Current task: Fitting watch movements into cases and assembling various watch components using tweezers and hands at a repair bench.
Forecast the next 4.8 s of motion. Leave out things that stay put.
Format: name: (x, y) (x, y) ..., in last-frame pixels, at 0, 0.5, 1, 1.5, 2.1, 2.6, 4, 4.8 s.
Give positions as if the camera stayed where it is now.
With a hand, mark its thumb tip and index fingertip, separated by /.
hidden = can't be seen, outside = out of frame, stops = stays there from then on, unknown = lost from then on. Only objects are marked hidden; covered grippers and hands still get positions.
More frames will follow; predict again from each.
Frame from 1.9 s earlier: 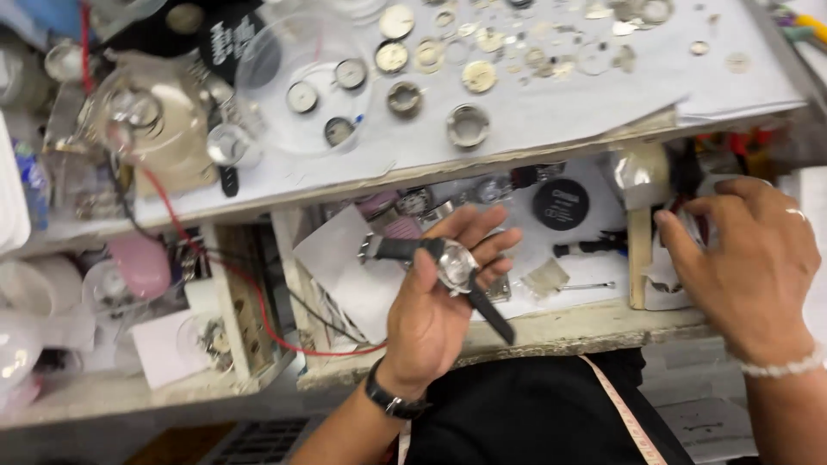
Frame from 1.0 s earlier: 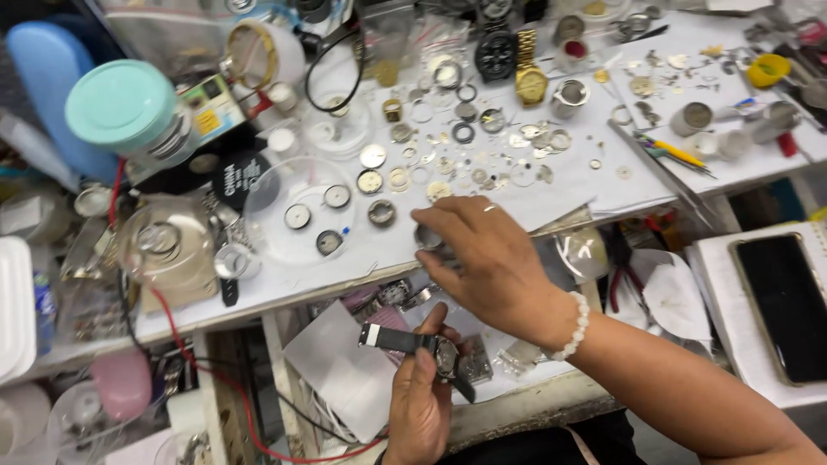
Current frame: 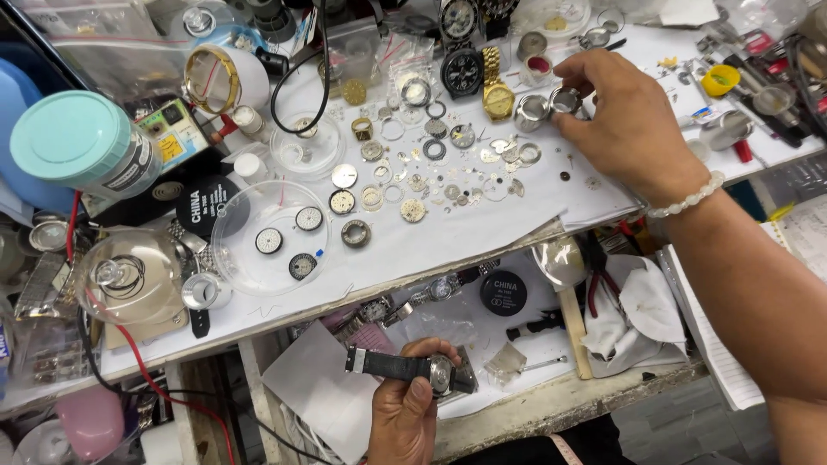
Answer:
wristwatch with black strap: (439, 375) (448, 337) (448, 244) (446, 238) (441, 237) (443, 239) (442, 243) (449, 244)
round steel case back: (441, 375) (443, 338) (446, 243) (443, 235) (435, 227) (437, 231) (440, 237) (453, 239)
left hand: (421, 374)/(441, 345) (432, 353)/(426, 316) (407, 267)/(381, 254) (431, 257)/(425, 238) (422, 252)/(419, 247) (421, 251)/(417, 246) (420, 255)/(417, 254) (425, 257)/(419, 262)
right hand: (555, 118)/(556, 79) (471, 364)/(470, 301) (483, 260)/(465, 227) (442, 253)/(449, 221) (451, 254)/(442, 230) (444, 275)/(437, 228) (451, 259)/(432, 225) (456, 266)/(431, 228)

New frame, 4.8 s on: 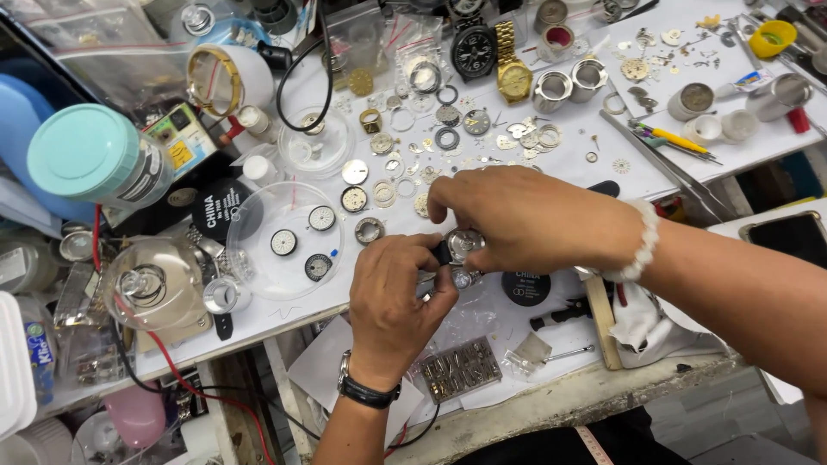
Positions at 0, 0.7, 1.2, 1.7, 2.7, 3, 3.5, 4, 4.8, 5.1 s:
round steel case back: (465, 244) (456, 245) (639, 150) (605, 124) stops
long steel tweezers: (665, 165) (665, 165) (665, 165) (667, 196) (672, 271) (526, 270) (517, 260) (518, 259) (528, 257) (526, 257)
left hand: (437, 261)/(431, 268) (437, 261)/(431, 269) (438, 266)/(436, 274) (436, 265)/(435, 265) (457, 268)/(440, 226) (459, 264)/(434, 219) (454, 264)/(433, 216) (454, 263)/(432, 221) (462, 270)/(442, 228) (460, 267)/(451, 235)
right hand: (470, 269)/(443, 229) (469, 266)/(466, 254) (631, 144)/(637, 142) (609, 128)/(616, 134) (660, 276)/(638, 262) (504, 283)/(489, 300) (469, 272)/(478, 283) (492, 266)/(481, 283) (478, 268)/(481, 279) (480, 276)/(483, 271)

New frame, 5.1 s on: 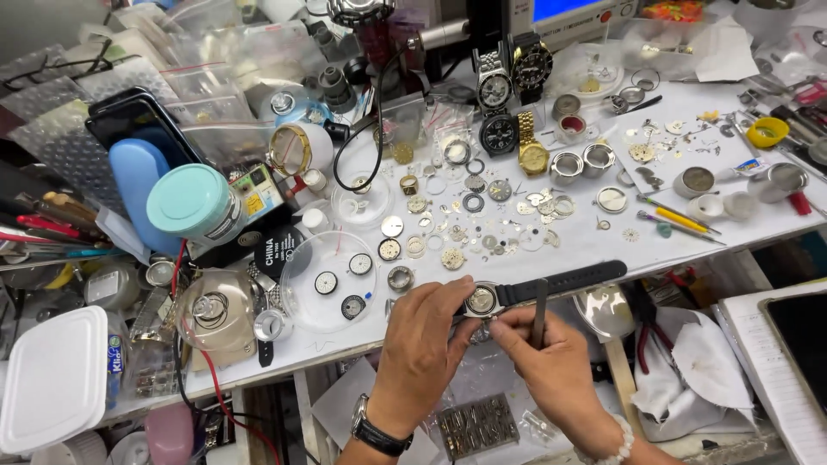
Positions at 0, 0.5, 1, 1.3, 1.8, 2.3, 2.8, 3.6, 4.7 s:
long steel tweezers: (539, 314) (622, 286) (580, 278) (579, 279) (571, 293) (568, 292) (577, 286) (576, 283) (586, 274)
left hand: (476, 316)/(468, 287) (489, 314)/(495, 308) (481, 310)/(487, 309) (482, 312)/(484, 312) (482, 313)/(484, 313) (481, 311)/(484, 312) (481, 312)/(483, 313) (482, 311)/(483, 316) (499, 332)/(498, 337)
right hand: (496, 329)/(499, 325) (562, 293)/(560, 263) (530, 294)/(525, 286) (529, 291)/(522, 284) (518, 306)/(511, 296) (518, 302)/(511, 294) (525, 296)/(521, 287) (528, 297)/(522, 291) (534, 291)/(531, 286)

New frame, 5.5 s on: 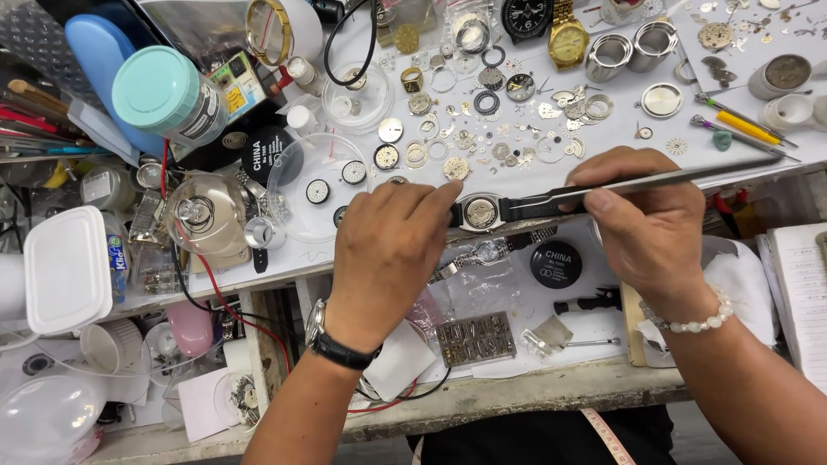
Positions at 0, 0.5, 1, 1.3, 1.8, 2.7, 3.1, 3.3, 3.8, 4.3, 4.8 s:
wristwatch with black strap: (479, 212) (477, 213) (476, 214) (476, 213) (479, 214) (477, 215) (478, 216) (481, 225) (497, 214) (502, 223) (488, 347)
long steel tweezers: (643, 183) (590, 267) (582, 272) (581, 275) (554, 292) (542, 292) (553, 299) (569, 285) (564, 244) (569, 245) (589, 354)
watch movement with black dial: (479, 212) (478, 212) (479, 214) (479, 213) (482, 214) (481, 215) (483, 215) (486, 224) (487, 209) (487, 194) (487, 194)
left hand: (433, 204)/(455, 187) (480, 234)/(448, 203) (476, 231)/(446, 207) (477, 232)/(447, 208) (477, 232)/(448, 210) (472, 235)/(446, 207) (472, 237)/(450, 203) (466, 239)/(453, 212) (463, 218)/(469, 212) (466, 227)/(473, 215) (499, 370)/(490, 321)
right hand: (590, 194)/(584, 180) (534, 255)/(533, 242) (530, 258)/(522, 249) (530, 259)/(518, 249) (528, 266)/(514, 262) (524, 282)/(502, 274) (521, 276)/(511, 276) (536, 263)/(524, 257) (552, 212)/(528, 207) (547, 210)/(527, 209) (530, 335)/(523, 315)

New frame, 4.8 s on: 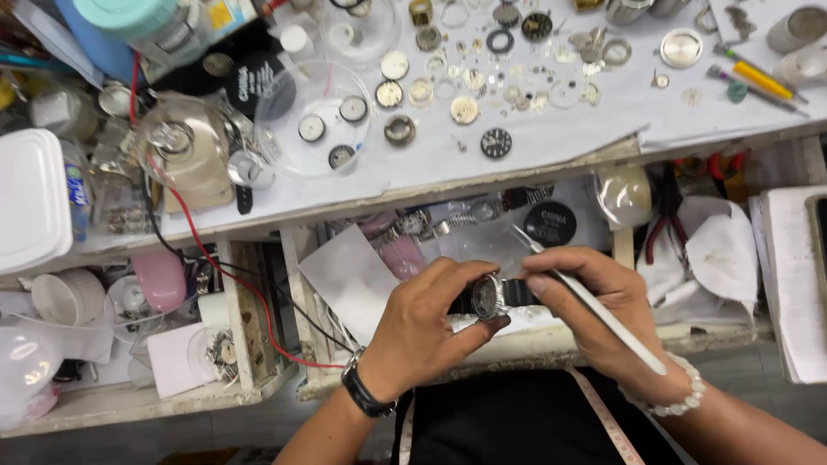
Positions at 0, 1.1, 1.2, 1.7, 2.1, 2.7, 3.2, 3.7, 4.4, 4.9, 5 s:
wristwatch with black strap: (487, 296) (476, 342) (476, 342) (490, 290) (477, 278) (478, 279) (472, 280) (467, 279) stops
round steel case back: (680, 48) (676, 45) (676, 48) (631, 178) (475, 277) (479, 278) (474, 280) (467, 279) stops
long steel tweezers: (591, 301) (717, 38) (715, 38) (581, 213) (502, 315) (513, 296) (506, 297) (494, 295) stops
left hand: (499, 317)/(492, 267) (470, 310)/(516, 333) (469, 309)/(516, 332) (462, 271)/(513, 257) (455, 274)/(487, 243) (456, 279)/(482, 242) (443, 273)/(478, 245) (445, 277)/(468, 244) stops
right hand: (531, 284)/(525, 263) (683, 72)/(661, 14) (680, 70)/(662, 13) (620, 194)/(620, 152) (476, 294)/(482, 284) (475, 294)/(484, 262) (476, 296)/(481, 262) (463, 296)/(472, 263) (474, 301)/(469, 267) (461, 301)/(482, 274) (472, 305)/(468, 261)

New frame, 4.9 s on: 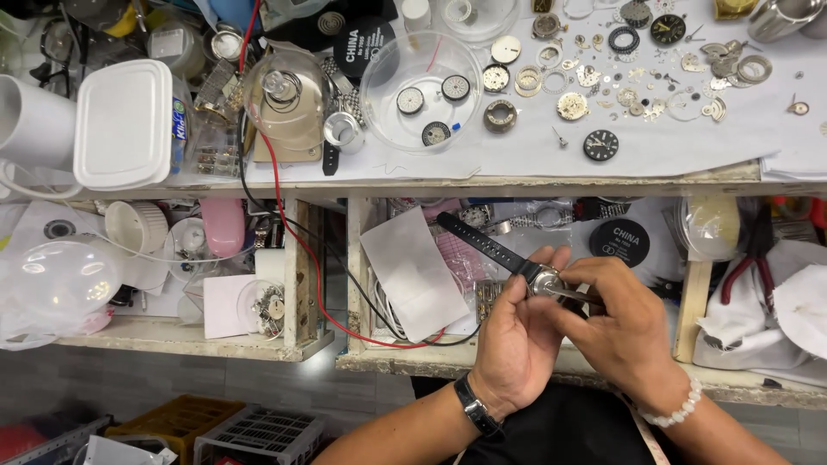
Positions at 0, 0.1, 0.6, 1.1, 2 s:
wristwatch with black strap: (544, 283) (542, 282) (542, 280) (532, 276) (450, 285)
long steel tweezers: (575, 296) (575, 301) (573, 294) (559, 296) (669, 283)
left hand: (521, 280)/(550, 253) (519, 277)/(547, 249) (520, 278)/(544, 250) (508, 274)/(532, 240) (467, 294)/(469, 265)
right hand: (536, 302)/(566, 279) (549, 309)/(555, 263) (534, 300)/(564, 279) (547, 303)/(542, 273) (629, 272)/(633, 272)

